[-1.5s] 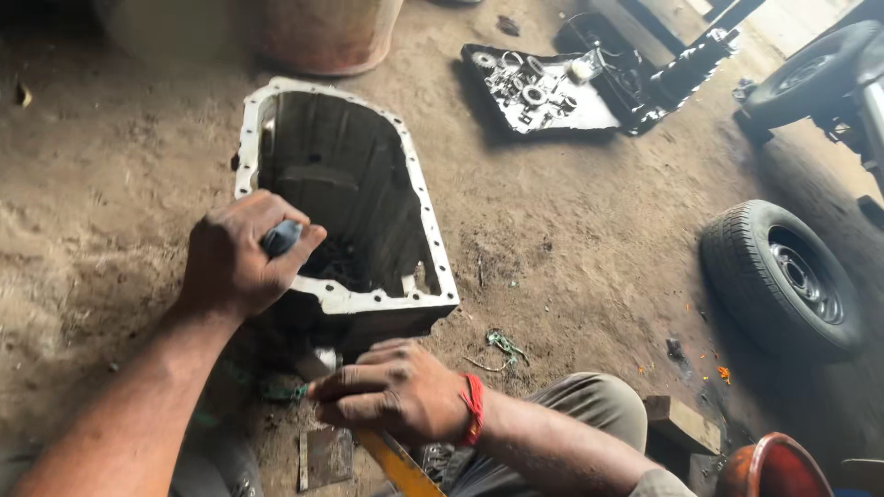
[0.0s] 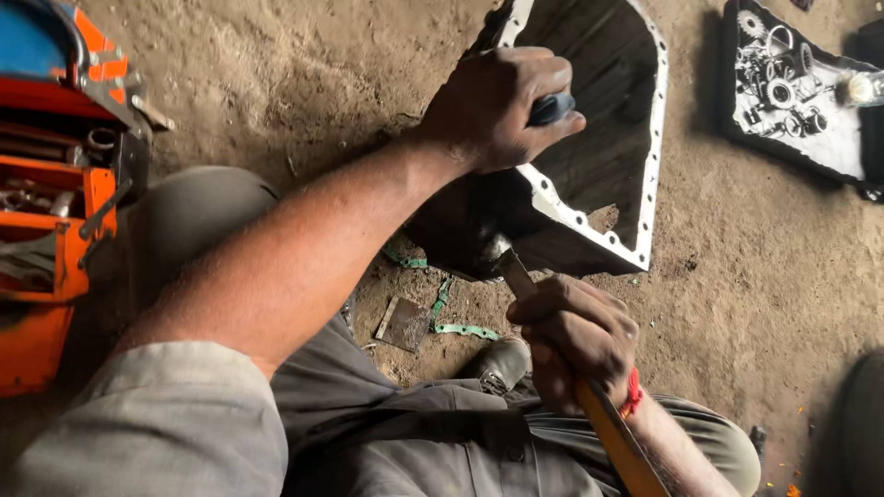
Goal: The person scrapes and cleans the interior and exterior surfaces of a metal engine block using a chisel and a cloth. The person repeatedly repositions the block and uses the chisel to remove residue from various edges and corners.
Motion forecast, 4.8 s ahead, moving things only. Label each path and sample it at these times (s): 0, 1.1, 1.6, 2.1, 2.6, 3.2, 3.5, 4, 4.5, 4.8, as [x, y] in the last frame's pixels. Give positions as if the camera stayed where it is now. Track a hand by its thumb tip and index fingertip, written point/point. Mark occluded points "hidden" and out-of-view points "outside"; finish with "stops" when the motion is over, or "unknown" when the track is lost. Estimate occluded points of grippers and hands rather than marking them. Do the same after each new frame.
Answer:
metal engine block (oil pan): [566, 166] [560, 163] [557, 165] [559, 170] [546, 169] [535, 174] [532, 173] [538, 171] stops
flat scraper blade with orange handle: [587, 387] [548, 361] [516, 364] [542, 358] [599, 340] [618, 307] [622, 293] [630, 248] [626, 270] [596, 268]
blue cloth: [550, 109] [562, 114] [556, 115] [555, 113] [563, 123] [568, 123] [569, 120] [565, 117] stops
right hand: [526, 316]/[524, 323] [504, 291]/[497, 294] [481, 312]/[478, 305] [503, 294]/[500, 300] [524, 259]/[506, 258] [532, 242]/[517, 245] [538, 238]/[528, 245] [543, 224]/[536, 236] [526, 215]/[514, 223] [509, 215]/[505, 230]

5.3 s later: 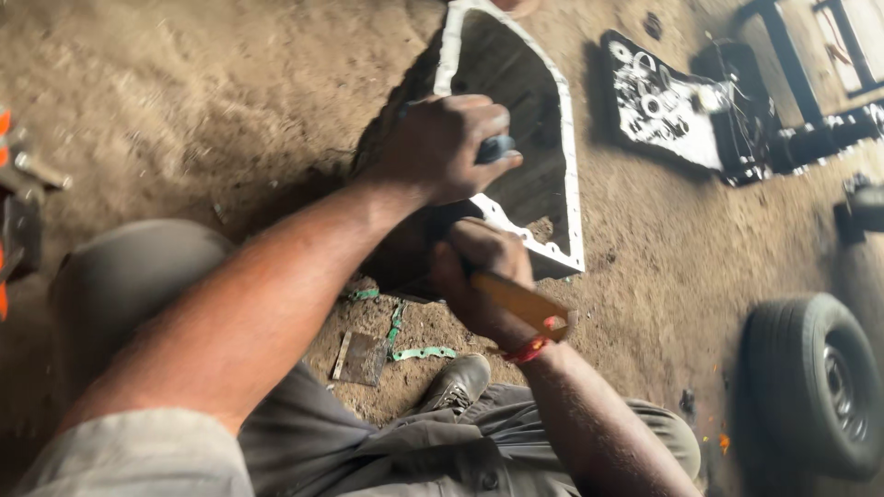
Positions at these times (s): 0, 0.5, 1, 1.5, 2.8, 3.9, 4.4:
metal engine block (oil pan): [497, 173] [527, 144] [550, 144] [550, 144] [550, 144] [550, 144] [518, 147]
flat scraper blade with orange handle: [500, 290] [631, 337] [631, 342] [713, 326] [621, 302] [614, 315] [613, 313]
blue cloth: [493, 148] [485, 172] [536, 246] [558, 284] [524, 280] [533, 223] [485, 188]
left hand: [517, 162]/[489, 145] [521, 189]/[501, 175] [576, 266]/[556, 234] [557, 301]/[588, 270] [542, 269]/[559, 272] [555, 247]/[543, 213] [524, 234]/[499, 225]
right hand: [439, 256]/[462, 272] [557, 322]/[555, 325] [567, 323]/[574, 309] [659, 322]/[661, 313] [617, 301]/[591, 289] [581, 317]/[590, 290] [585, 314]/[595, 289]

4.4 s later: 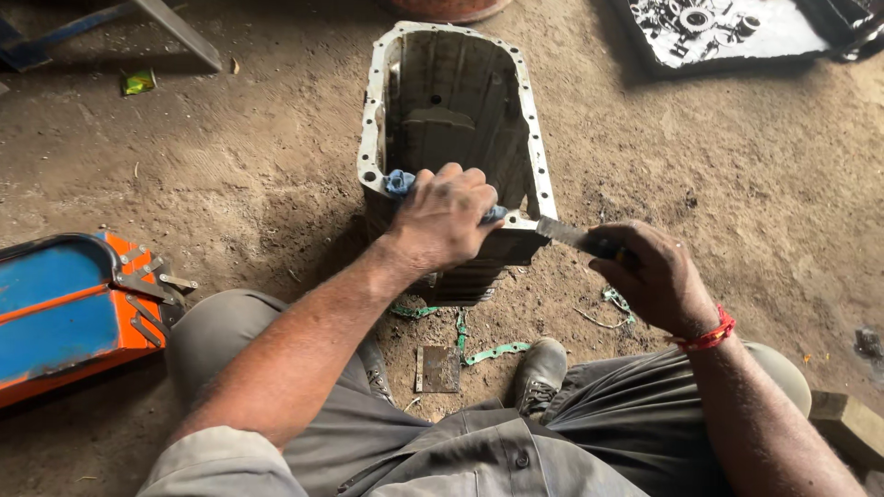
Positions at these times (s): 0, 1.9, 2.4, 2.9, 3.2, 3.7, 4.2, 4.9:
metal engine block (oil pan): [453, 149] [451, 119] [434, 130] [448, 140] [452, 140] [449, 137] [446, 136] [453, 121]
flat scraper blade with orange handle: [622, 254] hidden [608, 212] [603, 232] [582, 227] [569, 188] [560, 209] [636, 230]
blue cloth: [442, 197] [457, 151] [422, 172] [425, 172] [425, 171] [425, 173] [424, 173] [458, 209]
left hand: [498, 218]/[472, 222] [521, 160]/[504, 153] [482, 177]/[471, 165] [488, 185]/[465, 184] [483, 187]/[462, 183] [485, 187]/[462, 183] [484, 185]/[461, 183] [502, 226]/[479, 210]

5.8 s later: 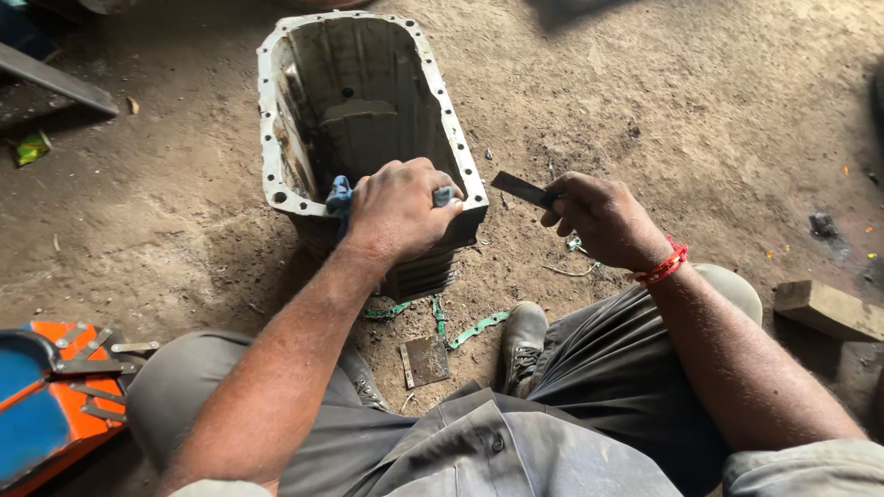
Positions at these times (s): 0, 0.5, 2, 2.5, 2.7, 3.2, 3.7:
metal engine block (oil pan): [367, 145] [364, 144] [366, 146] [361, 147] [363, 140] [379, 126] [392, 129]
flat scraper blade with orange handle: [559, 203] [564, 205] [554, 220] [584, 184] [543, 214] [517, 188] [541, 182]
blue cloth: [394, 197] [390, 197] [399, 191] [376, 197] [372, 192] [379, 186] [359, 264]
left hand: [460, 210]/[452, 204] [457, 230]/[448, 182] [445, 212]/[444, 198] [428, 220]/[435, 209] [436, 214]/[427, 203] [423, 203]/[414, 202] [396, 255]/[366, 243]
right hand: [557, 206]/[545, 201] [543, 200]/[526, 168] [492, 214]/[477, 208] [553, 183]/[538, 157] [519, 211]/[506, 189] [507, 195]/[497, 163] [520, 195]/[517, 151]

